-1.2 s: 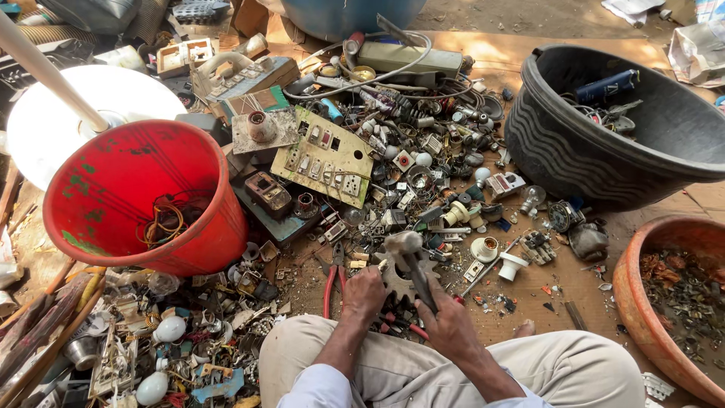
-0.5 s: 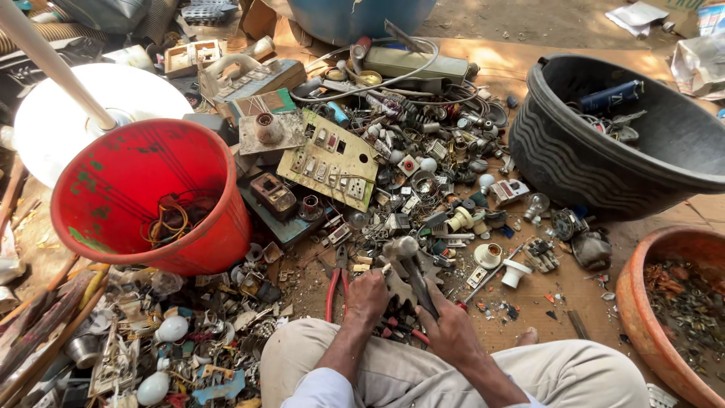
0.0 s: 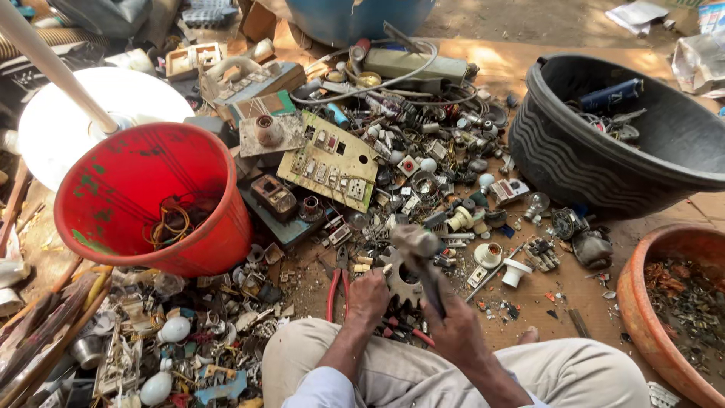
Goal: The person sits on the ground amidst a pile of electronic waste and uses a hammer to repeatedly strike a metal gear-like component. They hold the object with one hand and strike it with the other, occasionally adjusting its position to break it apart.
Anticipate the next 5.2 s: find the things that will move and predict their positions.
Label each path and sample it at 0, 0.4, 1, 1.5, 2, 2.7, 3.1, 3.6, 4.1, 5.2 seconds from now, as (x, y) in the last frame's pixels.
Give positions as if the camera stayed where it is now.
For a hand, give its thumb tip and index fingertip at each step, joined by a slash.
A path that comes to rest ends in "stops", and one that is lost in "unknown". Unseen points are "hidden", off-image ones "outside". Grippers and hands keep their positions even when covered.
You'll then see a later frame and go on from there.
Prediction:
metal hammer: (425, 267) (418, 275) (444, 280) (441, 279) (441, 280) (437, 279) (415, 277) (422, 273) (432, 264) (410, 278)
left hand: (377, 277)/(377, 279) (377, 277)/(378, 277) (386, 268)/(384, 258) (347, 259)/(351, 249) (357, 251)/(360, 260) (386, 270)/(379, 275) (380, 272)/(381, 270) stops
right hand: (426, 305)/(440, 269) (422, 310)/(428, 280) (437, 298)/(437, 296) (434, 297)/(435, 297) (433, 298)/(434, 295) (431, 302)/(433, 291) (424, 312)/(433, 281) (428, 310)/(438, 279) (436, 299)/(441, 274) (422, 315)/(429, 278)

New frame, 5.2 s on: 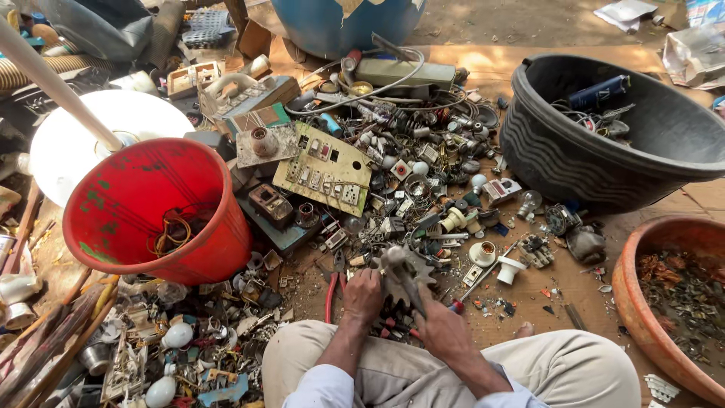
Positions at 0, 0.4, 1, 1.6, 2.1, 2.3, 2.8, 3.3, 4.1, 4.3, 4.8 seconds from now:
metal hammer: (407, 280) (436, 277) (448, 280) (447, 282) (453, 273) stops
small cream electrical component: (382, 273) (365, 267) hidden hidden hidden hidden hidden hidden hidden hidden hidden
left hand: (378, 277)/(377, 278) (363, 269)/(360, 269) (404, 264)/(399, 270) (407, 264)/(397, 273) (356, 259)/(358, 261) (342, 261)/(342, 260) (356, 250)/(353, 244) (354, 240)/(349, 239) (357, 241)/(354, 240) (342, 240)/(342, 242) (351, 252)/(358, 244)
right hand: (417, 314)/(422, 277) (429, 298)/(431, 284) (441, 288)/(442, 289) (446, 289)/(447, 291) (440, 290)/(453, 274) (412, 281)/(411, 275) (401, 274)/(406, 279) (405, 278)/(404, 280) (400, 278)/(406, 279) (399, 273)/(405, 276) (413, 268)/(416, 266)

